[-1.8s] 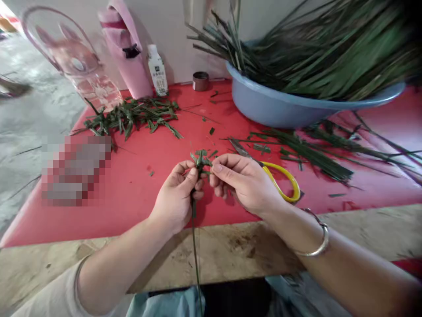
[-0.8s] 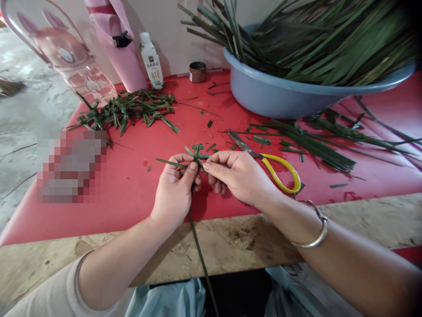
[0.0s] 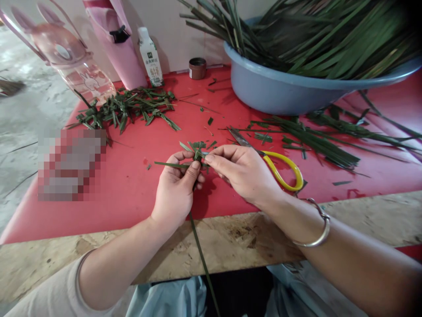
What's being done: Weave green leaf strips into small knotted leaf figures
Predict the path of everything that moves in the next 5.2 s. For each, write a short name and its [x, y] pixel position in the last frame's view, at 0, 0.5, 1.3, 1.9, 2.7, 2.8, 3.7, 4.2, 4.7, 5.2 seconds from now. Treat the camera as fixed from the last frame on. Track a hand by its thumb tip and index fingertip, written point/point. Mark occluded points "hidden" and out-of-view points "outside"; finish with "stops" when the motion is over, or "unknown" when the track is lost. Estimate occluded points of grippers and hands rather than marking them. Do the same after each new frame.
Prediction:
knotted green leaf figure with long stem: [198, 156] [197, 155] [200, 157] [199, 157] [202, 158] [202, 158] [201, 157] [201, 157] [197, 156] [189, 153]
left hand: [202, 162]/[194, 157] [201, 162]/[193, 155] [204, 163]/[196, 158] [203, 164]/[196, 157] [205, 165]/[198, 158] [205, 165]/[198, 159] [205, 165]/[198, 160] [203, 164]/[196, 160] [199, 163]/[194, 159] [191, 155]/[190, 152]
right hand: [206, 155]/[208, 165] [212, 146]/[213, 158] [207, 158]/[207, 171] stops

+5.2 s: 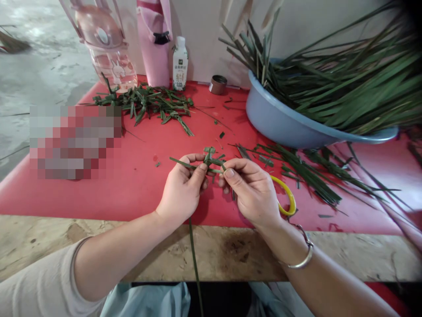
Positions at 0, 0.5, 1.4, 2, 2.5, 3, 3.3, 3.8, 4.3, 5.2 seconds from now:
knotted green leaf figure with long stem: [208, 160] [207, 160] [207, 159] [217, 155] [202, 169] [217, 142] [217, 129] [213, 142] [193, 134] [208, 138]
left hand: [209, 162]/[207, 159] [210, 165]/[205, 159] [207, 163]/[206, 155] [216, 165]/[211, 157] [210, 179]/[211, 172] [223, 149]/[215, 149] [221, 138]/[218, 136] [218, 146]/[217, 150] [198, 134]/[194, 139] [212, 140]/[211, 142]
right hand: [225, 171]/[222, 170] [228, 166]/[225, 171] [227, 167]/[227, 178] [233, 179]/[227, 181] [204, 181]/[197, 170] [227, 129]/[224, 139] [224, 122]/[222, 130] [222, 138]/[219, 145] [197, 168]/[206, 179] [223, 132]/[220, 140]

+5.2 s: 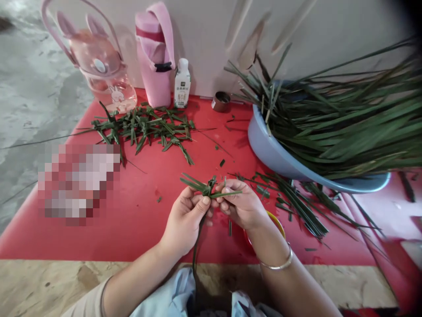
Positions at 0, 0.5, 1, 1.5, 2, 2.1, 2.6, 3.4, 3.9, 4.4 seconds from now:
left hand: [211, 196]/[210, 191] [205, 193]/[196, 197] [202, 194]/[199, 200] [205, 194]/[200, 197] [199, 191]/[199, 193] [201, 191]/[200, 191] [208, 195]/[200, 193] [210, 195]/[200, 191] [208, 196]/[200, 191] [207, 197]/[199, 190]
right hand: [223, 190]/[219, 191] [216, 193]/[218, 195] [219, 192]/[216, 195] [213, 190]/[212, 200] [222, 184]/[219, 190] [222, 184]/[220, 191] [212, 191]/[212, 199] [212, 189]/[210, 195] stops

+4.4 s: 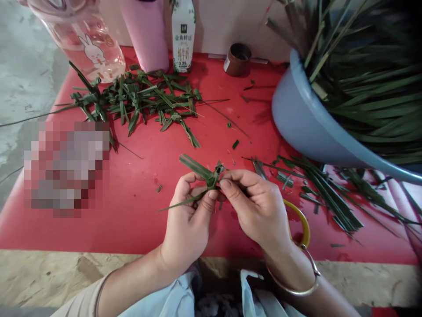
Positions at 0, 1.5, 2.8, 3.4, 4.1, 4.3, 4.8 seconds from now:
knotted green leaf figure with long stem: [213, 180] [208, 175] [209, 183] [220, 182] [217, 186] [219, 186] [222, 188]
left hand: [215, 190]/[205, 181] [208, 182]/[200, 180] [212, 195]/[213, 198] [223, 192]/[218, 202] [218, 192]/[221, 191] [220, 190]/[222, 193] [221, 196]/[227, 196]
right hand: [224, 182]/[220, 185] [223, 197]/[221, 205] [250, 208]/[271, 177] [227, 190]/[232, 192] [219, 200]/[221, 203] [224, 196]/[231, 197] [225, 203]/[231, 207]

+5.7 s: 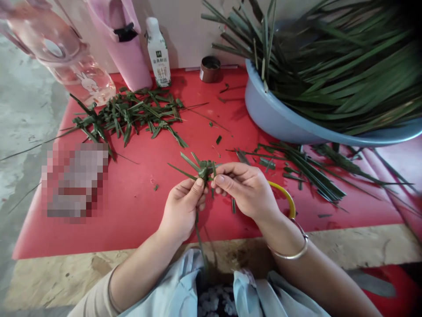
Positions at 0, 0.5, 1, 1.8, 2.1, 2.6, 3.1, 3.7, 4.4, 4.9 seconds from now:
knotted green leaf figure with long stem: [204, 172] [200, 172] [203, 170] [206, 174] [203, 172] [205, 172] [204, 171] [196, 169] [202, 173] [201, 172]
right hand: [215, 177]/[212, 177] [212, 182]/[213, 191] [209, 181]/[209, 190] [215, 178]/[211, 181] [218, 177]/[214, 180] [229, 171]/[222, 173] [227, 176]/[217, 164] [214, 193]/[199, 188] [218, 182]/[210, 180] [215, 180]/[214, 183]

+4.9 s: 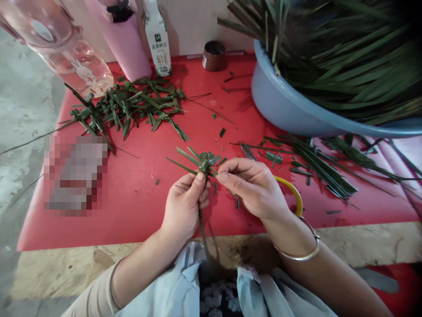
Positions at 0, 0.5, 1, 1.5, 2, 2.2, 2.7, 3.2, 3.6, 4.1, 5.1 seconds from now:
knotted green leaf figure with long stem: [204, 166] [204, 166] [205, 166] [207, 167] [210, 169] [209, 168] [211, 170] [208, 169] [214, 168] [220, 187] [237, 207]
left hand: [205, 172]/[207, 184] [204, 174]/[208, 187] [205, 174]/[208, 187] [208, 175]/[209, 187] [211, 178]/[210, 189] [209, 177]/[208, 188] [213, 180]/[211, 175] [209, 177]/[208, 175] [212, 175]/[211, 175] [220, 197]/[220, 210] [204, 212]/[231, 205]
right hand: [218, 174]/[217, 177] [217, 174]/[218, 181] [217, 173]/[218, 180] [216, 173]/[215, 178] [218, 172]/[215, 177] [215, 174]/[215, 176] [219, 175]/[217, 179] [216, 173]/[215, 176] [225, 168]/[222, 169] [222, 172]/[218, 174] [233, 189]/[232, 190]

